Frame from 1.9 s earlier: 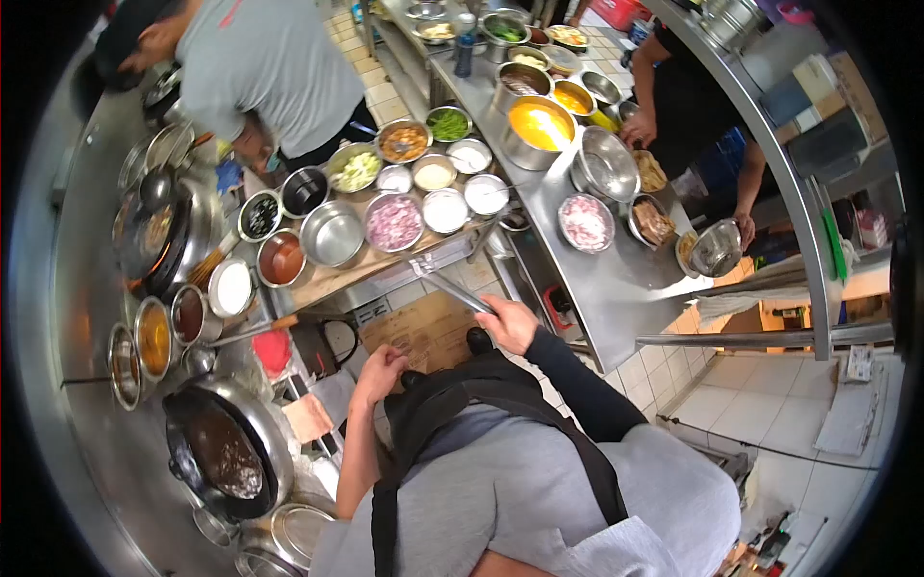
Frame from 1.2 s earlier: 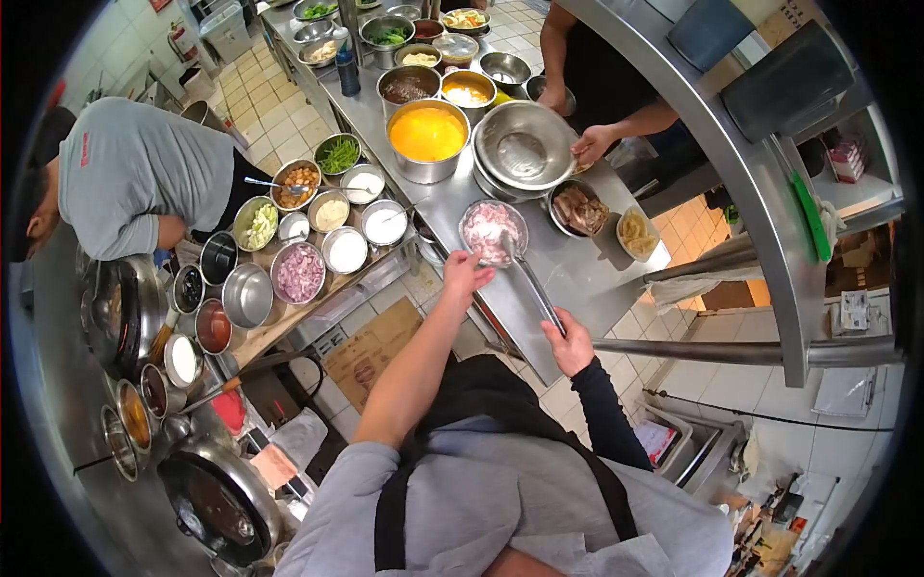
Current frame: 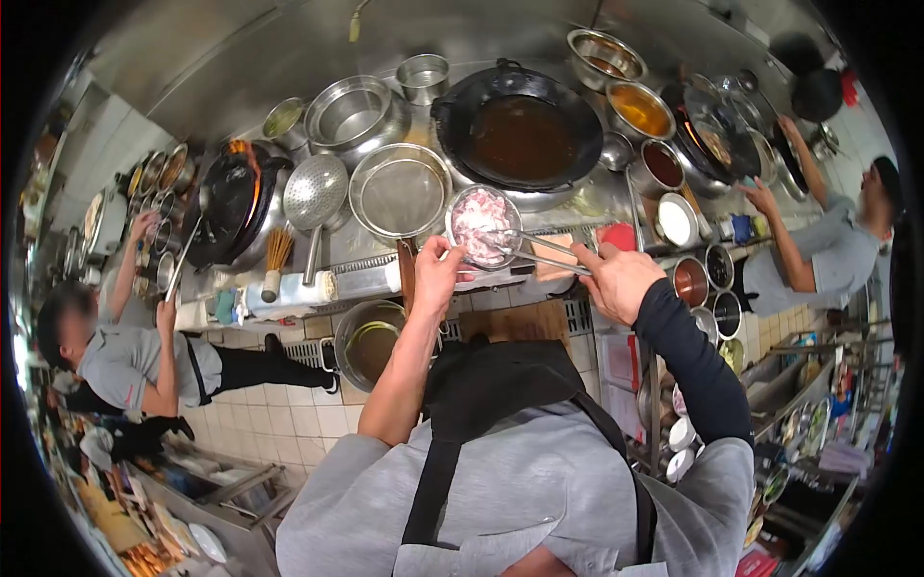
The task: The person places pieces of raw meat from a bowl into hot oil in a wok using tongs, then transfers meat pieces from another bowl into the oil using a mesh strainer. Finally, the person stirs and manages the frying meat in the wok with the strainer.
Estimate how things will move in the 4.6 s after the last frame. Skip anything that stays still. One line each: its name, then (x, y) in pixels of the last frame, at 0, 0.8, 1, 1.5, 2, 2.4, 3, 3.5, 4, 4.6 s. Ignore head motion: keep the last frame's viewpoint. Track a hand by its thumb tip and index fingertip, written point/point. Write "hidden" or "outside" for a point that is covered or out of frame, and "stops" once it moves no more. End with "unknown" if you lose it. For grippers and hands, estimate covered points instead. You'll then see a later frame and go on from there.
metal tongs: (543, 251) (578, 161) (595, 134) (551, 127) (554, 155) (591, 126) (579, 136) (563, 149) stops
small steel meat bowl: (484, 226) (544, 145) (529, 149) (511, 149) (510, 144) stops
left hand: (463, 247)/(454, 250) (492, 205)/(486, 211) (481, 206)/(474, 215) (470, 205)/(465, 212) (474, 200)/(467, 206) stops
right hand: (593, 280)/(585, 249) (621, 165)/(603, 148) (642, 139)/(624, 124) (587, 141)/(580, 123) (605, 156)/(587, 139) (642, 135)/(626, 118) (607, 145)/(604, 136) (605, 154)/(592, 142) (618, 154)/(603, 142) (611, 157)/(598, 141)

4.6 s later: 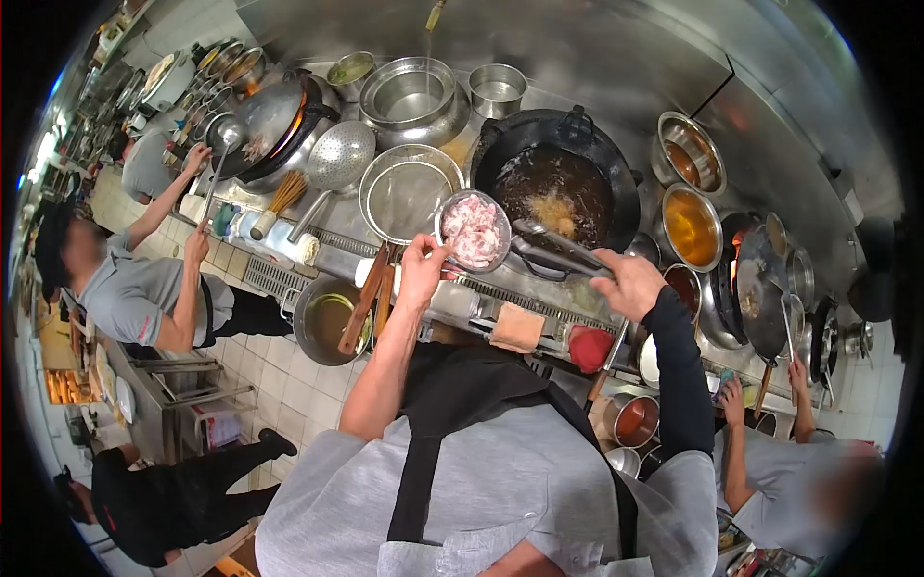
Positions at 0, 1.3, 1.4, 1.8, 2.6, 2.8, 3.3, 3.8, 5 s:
metal tongs: (560, 250) (533, 230) (525, 252) (558, 245) (542, 205) (533, 211) (549, 247) (565, 186) (544, 247)
small steel meat bowl: (472, 231) (450, 234) (459, 233) (468, 240) (460, 236) (452, 234) (462, 230) (458, 255) (469, 229)
left hand: (448, 246)/(440, 249) (424, 252)/(417, 257) (432, 250)/(426, 254) (442, 252)/(435, 257) (434, 249)/(429, 254) (428, 248)/(424, 253) (437, 244)/(431, 249) (432, 270)/(426, 277) (443, 243)/(437, 248)
right hand: (601, 282)/(600, 255) (577, 257)/(574, 234) (565, 275)/(562, 254) (603, 276)/(594, 246) (565, 232)/(572, 219) (565, 238)/(570, 220) (597, 275)/(587, 249) (583, 204)/(589, 199) (581, 278)/(581, 252)

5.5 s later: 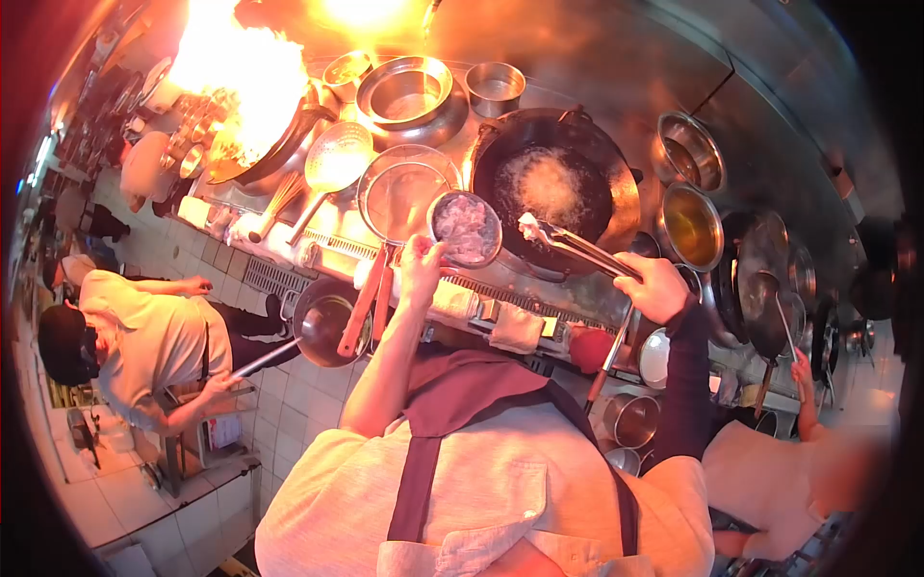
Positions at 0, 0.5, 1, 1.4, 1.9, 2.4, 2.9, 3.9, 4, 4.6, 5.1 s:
metal tongs: (585, 251) (560, 253) (577, 257) (536, 246) (554, 249) (594, 262) (601, 255) (596, 274) (600, 267) (562, 276) (566, 268)
small steel meat bowl: (465, 229) (482, 235) (463, 239) (476, 239) (474, 238) (468, 236) (481, 238) (479, 242) (482, 243) (490, 256) (460, 246)
left hand: (444, 241)/(434, 247) (455, 246)/(447, 251) (438, 249)/(430, 254) (445, 250)/(439, 253) (448, 249)/(440, 251) (445, 245)/(438, 249) (452, 248)/(444, 251) (453, 252)/(445, 253) (453, 252)/(445, 254) (459, 259)/(450, 261) (433, 254)/(427, 259)
right hand: (619, 282)/(615, 266) (592, 286)/(594, 257) (604, 281)/(603, 268) (573, 278)/(573, 252) (594, 284)/(594, 248) (614, 290)/(617, 274) (608, 295)/(622, 274) (616, 305)/(621, 288) (615, 299)/(626, 280) (594, 307)/(593, 279) (599, 306)/(598, 280)

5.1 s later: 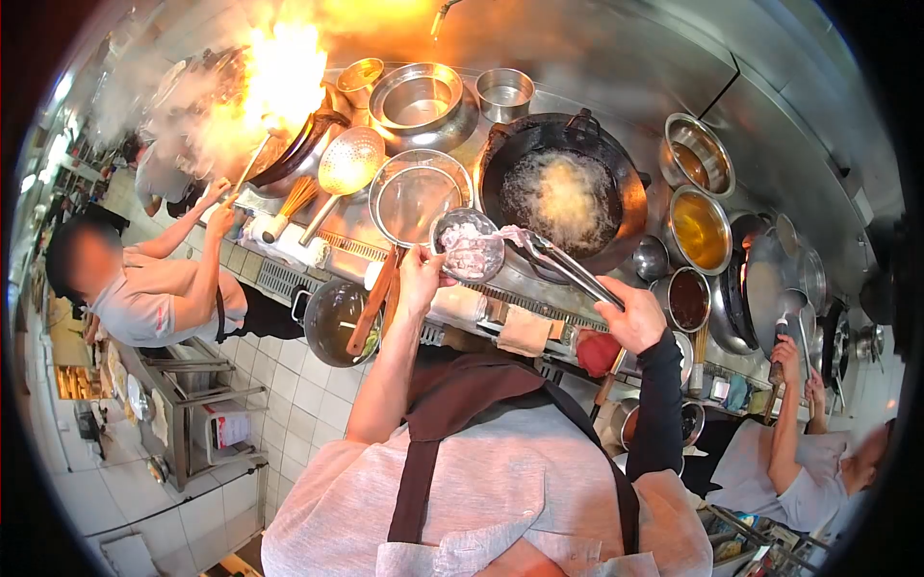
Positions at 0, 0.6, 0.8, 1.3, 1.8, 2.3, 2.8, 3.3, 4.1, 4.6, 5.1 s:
metal tongs: (570, 267) (553, 225) (531, 223) (553, 251) (568, 216) (554, 185) (535, 238) (573, 242) (590, 251) (620, 200) (540, 255)
small steel meat bowl: (468, 247) (465, 250) (458, 251) (464, 245) (480, 238) (470, 250) (472, 252) (472, 246) (479, 250) (470, 243) (485, 239)
right hand: (603, 305)/(602, 279) (574, 252)/(581, 237) (561, 257)/(566, 232) (591, 287)/(589, 260) (609, 259)/(609, 231) (578, 209)/(584, 193) (586, 261)/(577, 237) (601, 272)/(603, 251) (629, 287)/(628, 260) (634, 232)/(645, 218) (582, 277)/(580, 257)

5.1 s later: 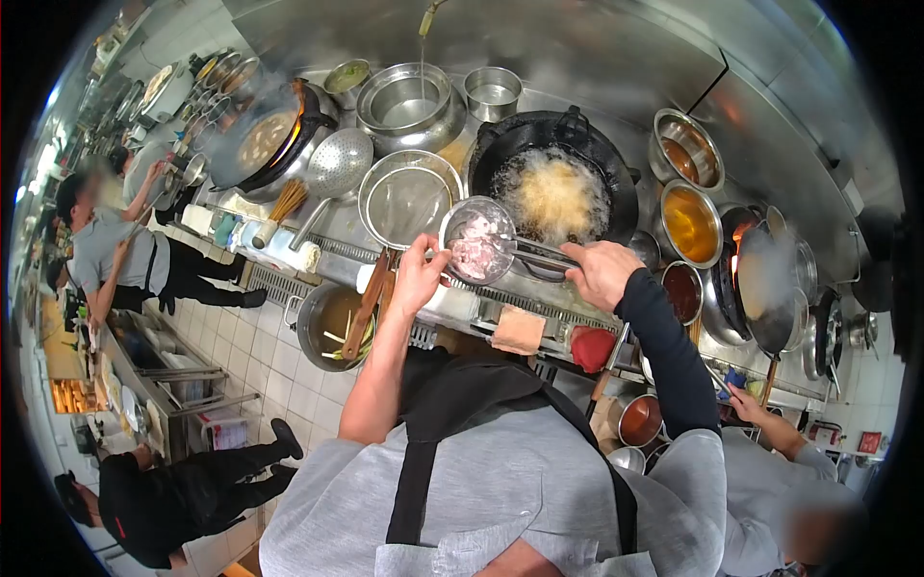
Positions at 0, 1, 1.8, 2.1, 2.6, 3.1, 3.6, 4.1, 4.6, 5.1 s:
metal tongs: (534, 254) (510, 246) (570, 243) (566, 243) (555, 249) (569, 206) (593, 142) (569, 150) (535, 247) (580, 249)
small steel meat bowl: (478, 239) (464, 239) (460, 240) (471, 235) (471, 238) (483, 223) (482, 225) (435, 245) (477, 227) (496, 237)
left hand: (448, 251)/(438, 253) (437, 252)/(430, 255) (437, 251)/(429, 255) (444, 247)/(436, 251) (446, 252)/(438, 256) (457, 235)/(449, 240) (456, 233)/(449, 236) (409, 262)/(403, 267) (445, 242)/(436, 246) (467, 248)/(456, 249)
right hand: (577, 275)/(575, 255) (547, 267)/(547, 245) (607, 276)/(604, 251) (592, 275)/(596, 255) (590, 277)/(588, 253) (612, 246)/(607, 223) (624, 179)/(626, 158) (592, 176)/(597, 161) (581, 268)/(580, 246) (621, 276)/(614, 249)

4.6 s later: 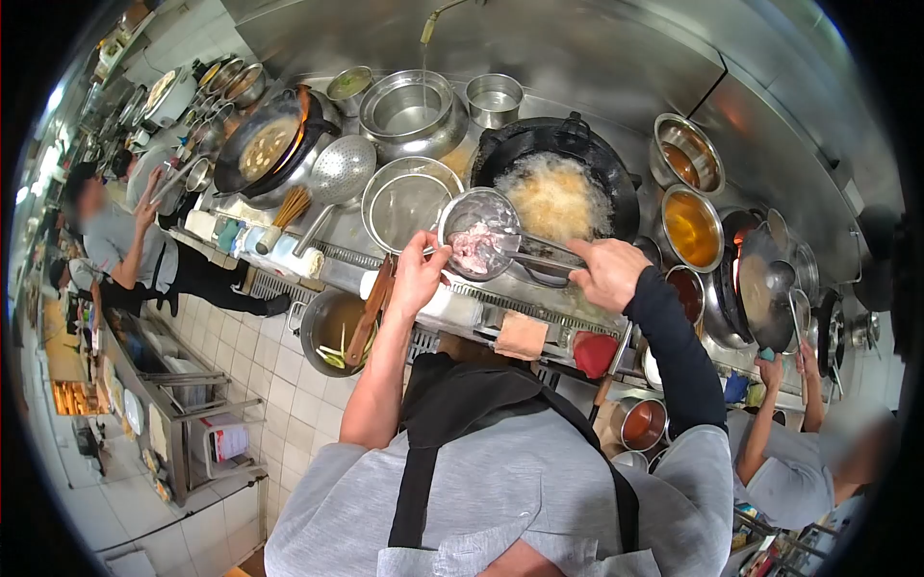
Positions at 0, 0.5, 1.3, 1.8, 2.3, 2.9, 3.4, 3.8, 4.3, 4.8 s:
metal tongs: (537, 252) (582, 255) (599, 216) (559, 258) (571, 187) (526, 244) (527, 257) (551, 267) (583, 253) (571, 248)
small steel meat bowl: (479, 234) (498, 243) (477, 240) (474, 244) (476, 248) (452, 243) (495, 237) (489, 240) (463, 240) (475, 228)
left hand: (448, 248)/(439, 252) (470, 254)/(459, 255) (448, 252)/(441, 257) (451, 254)/(442, 259) (455, 254)/(443, 260) (423, 259)/(418, 263) (464, 248)/(455, 251) (462, 252)/(454, 254) (440, 251)/(432, 255) (448, 242)/(441, 248)
right hand: (582, 273)/(581, 251) (622, 280)/(615, 254) (625, 247)/(630, 225) (601, 281)/(596, 255) (606, 208)/(605, 192) (566, 263)/(565, 243) (571, 284)/(570, 264) (588, 288)/(586, 262) (618, 284)/(617, 261) (607, 284)/(611, 261)

